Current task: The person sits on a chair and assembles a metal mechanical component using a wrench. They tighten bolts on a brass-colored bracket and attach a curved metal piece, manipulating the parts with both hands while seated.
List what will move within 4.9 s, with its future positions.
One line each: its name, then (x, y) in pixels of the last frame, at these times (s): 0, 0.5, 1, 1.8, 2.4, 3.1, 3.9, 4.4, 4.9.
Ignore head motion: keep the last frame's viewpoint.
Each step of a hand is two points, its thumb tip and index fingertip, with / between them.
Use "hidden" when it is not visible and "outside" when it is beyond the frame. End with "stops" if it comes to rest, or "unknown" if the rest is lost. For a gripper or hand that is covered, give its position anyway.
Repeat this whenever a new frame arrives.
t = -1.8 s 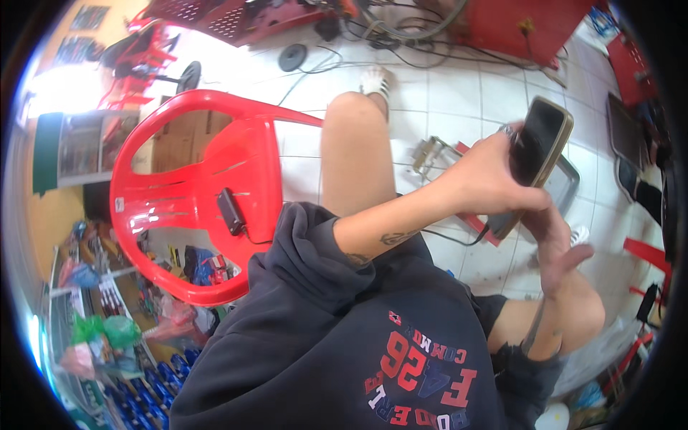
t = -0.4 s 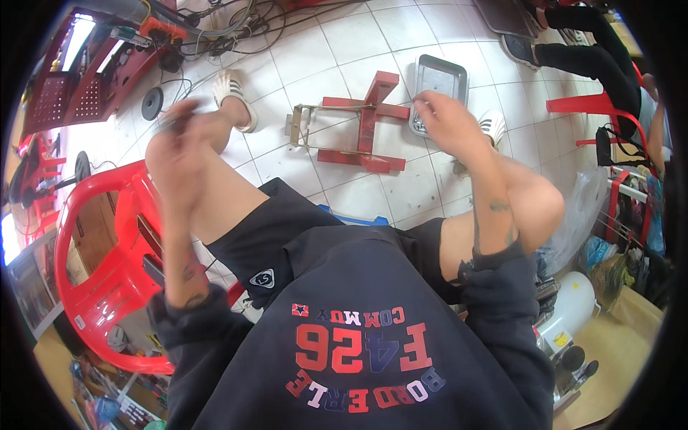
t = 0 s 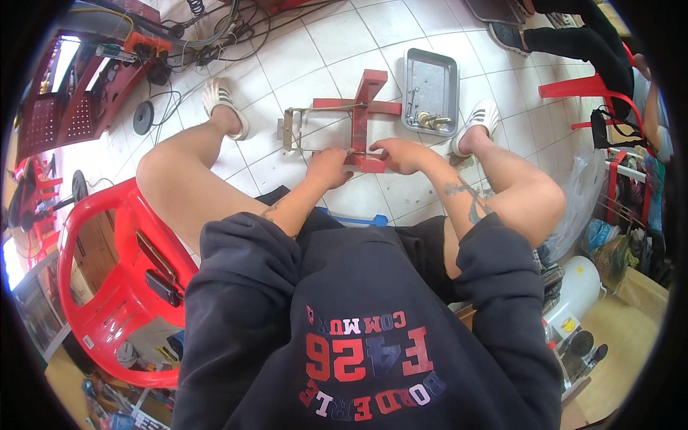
red metal stand: (360, 127) (356, 126) (370, 126) (370, 126) (370, 126) (370, 126) (307, 121) (281, 68) (288, 38)
brass bracket with curved arms: (295, 130) (295, 130) (309, 143) (290, 64) (373, 101) (328, 93) (219, 73) (209, 77) (223, 79)
left hand: (346, 166)/(351, 153) (335, 155)/(337, 155) (299, 135)/(305, 130) outside (332, 37)/(383, 62) (343, 36)/(344, 48) (159, 38)/(173, 41) (145, 47)/(159, 51) (172, 32)/(186, 38)
right hand: (386, 161)/(373, 149) (371, 172)/(368, 164) (395, 140)/(382, 120) (296, 107)/(290, 94) (425, 37)/(387, 39) (411, 65)/(396, 64) (348, 136)/(347, 122) (313, 63)/(313, 53) (313, 47)/(308, 35)

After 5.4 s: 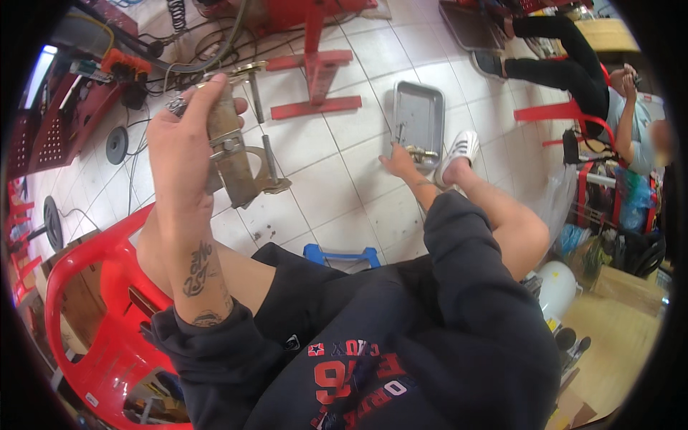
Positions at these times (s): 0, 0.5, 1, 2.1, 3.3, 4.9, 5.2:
brass bracket with curved arms: (233, 145) (267, 152) (270, 156) (332, 165) (400, 175) (431, 167) (441, 132)
metal parts tray: (417, 125) (400, 139) (358, 171) (373, 178) stops
silver combination wrench: hidden (381, 147) (381, 147) hidden (467, 98) (454, 148) (456, 130)
left hand: (222, 79)/(232, 93) (259, 86)/(264, 101) (269, 88)/(275, 99) (351, 87)/(354, 119) (415, 196)/(399, 187) (398, 123)/(379, 110) (414, 142)/(404, 142)
right hand: (381, 156)/(393, 140) (358, 190)/(374, 170) (330, 210)/(337, 199) (350, 170)/(355, 170) (484, 129)/(470, 122) (458, 189)/(440, 170) (446, 158)/(436, 144)

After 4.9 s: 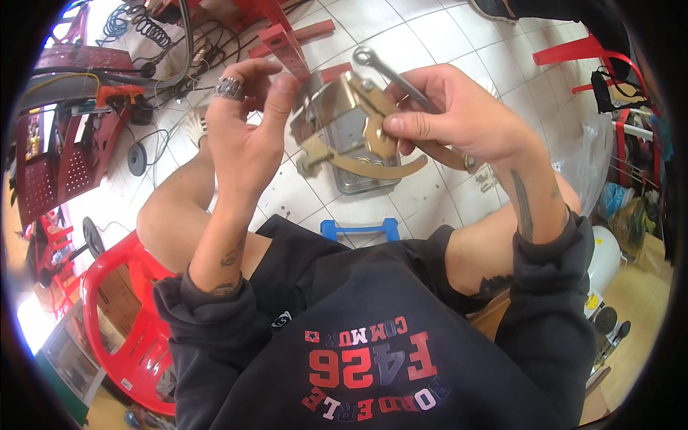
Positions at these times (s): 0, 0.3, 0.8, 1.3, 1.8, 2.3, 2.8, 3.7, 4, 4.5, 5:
brass bracket with curved arms: (349, 118) (363, 71) (374, 71) (332, 70) (321, 69) (328, 48) (300, 69) (274, 99) (307, 131) (309, 154) (355, 155)
silver combination wrench: (406, 88) (409, 65) (411, 71) (376, 83) (442, 48) (411, 35) (358, 108) (355, 143) (345, 204) hidden hidden
left hand: (295, 79)/(282, 73) (322, 93)/(327, 97) (385, 115)/(373, 98) (327, 94)/(347, 97) (283, 78)/(311, 82) (281, 105)/(302, 65) (289, 95)/(319, 128) (231, 167)/(346, 186) (222, 307)/(368, 267) (264, 326)/(352, 246) (321, 304)/(342, 224)
right hand: (386, 138)/(376, 118) (370, 102)/(369, 89) (360, 80)/(358, 75) (355, 104)/(345, 98) (399, 51)/(403, 68) (394, 29)/(377, 30) (352, 111)/(320, 81) (379, 155)/(326, 121) (383, 214)/(361, 186) (408, 249)/(383, 227) (413, 228)/(380, 202)

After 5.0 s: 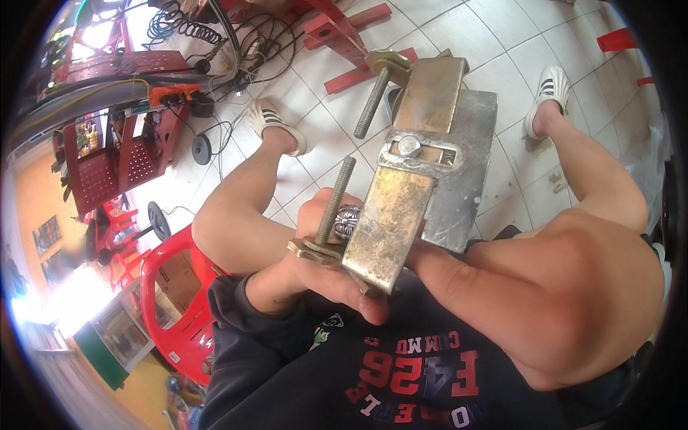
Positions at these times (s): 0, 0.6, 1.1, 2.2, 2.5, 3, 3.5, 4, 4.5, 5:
brass bracket with curved arms: (414, 167) (399, 124) (381, 116) (328, 91) (349, 100) (413, 104) (424, 102) (435, 110) (435, 110) (455, 83)
silver combination wrench: hidden (418, 199) (417, 177) (388, 155) (397, 168) (435, 181) (464, 222) (462, 203) (459, 187) (482, 181)
left hand: (359, 330)/(396, 242) (395, 225)/(380, 135) (392, 198)/(370, 108) (337, 174)/(303, 68) (346, 164)/(336, 83) (421, 146)/(399, 76) (383, 133)/(410, 73) (363, 115)/(388, 82) (382, 116)/(402, 96) (420, 74)/(407, 72)
right hand: (466, 270)/(432, 238) (473, 219)/(440, 179) (464, 194)/(430, 165) (426, 171)/(376, 141) (411, 193)/(391, 147) (425, 183)/(420, 154) (416, 186)/(415, 172) (414, 161)/(400, 139) (425, 143)/(414, 151) (469, 120)/(467, 123)

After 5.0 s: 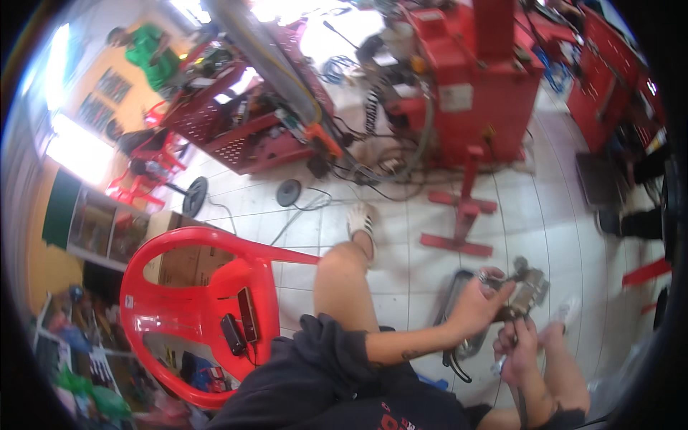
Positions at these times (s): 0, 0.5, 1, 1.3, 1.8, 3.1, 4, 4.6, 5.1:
brass bracket with curved arms: (521, 295) (536, 286) (530, 295) (521, 284) (514, 285) (522, 293) (521, 287) (517, 289) (518, 294)
silver combination wrench: (505, 349) (517, 340) (508, 347) (502, 336) (501, 336) (502, 339) (496, 348) (491, 345) (500, 339)
left hand: (513, 284)/(502, 276) (519, 317)/(515, 272) (525, 315)/(526, 273) (514, 302)/(502, 266) (506, 295)/(504, 264) (512, 301)/(513, 275) (516, 300)/(515, 280) (509, 299)/(508, 263) (506, 294)/(512, 272)
right hand: (517, 315)/(514, 316) (542, 299)/(532, 296) (538, 304)/(527, 313) (524, 297)/(514, 303) (521, 293)/(509, 303) (523, 303)/(510, 310) (529, 301)/(509, 312) (522, 300)/(499, 301) (515, 304)/(505, 302)

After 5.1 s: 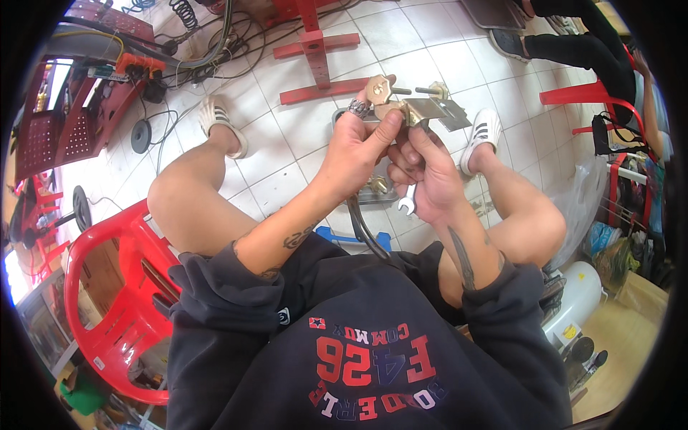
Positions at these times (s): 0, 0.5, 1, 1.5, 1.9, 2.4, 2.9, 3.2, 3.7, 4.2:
left hand: (395, 112)/(394, 85) (397, 113)/(407, 100) (397, 111)/(404, 90) (395, 117)/(398, 84) (394, 112)/(400, 88) (399, 115)/(398, 95) (404, 120)/(401, 99) (404, 123)/(396, 96) stops
right hand: (416, 122)/(399, 123) (420, 117)/(404, 135) (419, 115)/(410, 136) (418, 116)/(408, 134) (415, 117)/(409, 133) (418, 116)/(410, 137) (425, 118)/(399, 125) (422, 110)/(408, 138) (419, 119)/(399, 126) (423, 115)/(411, 133)

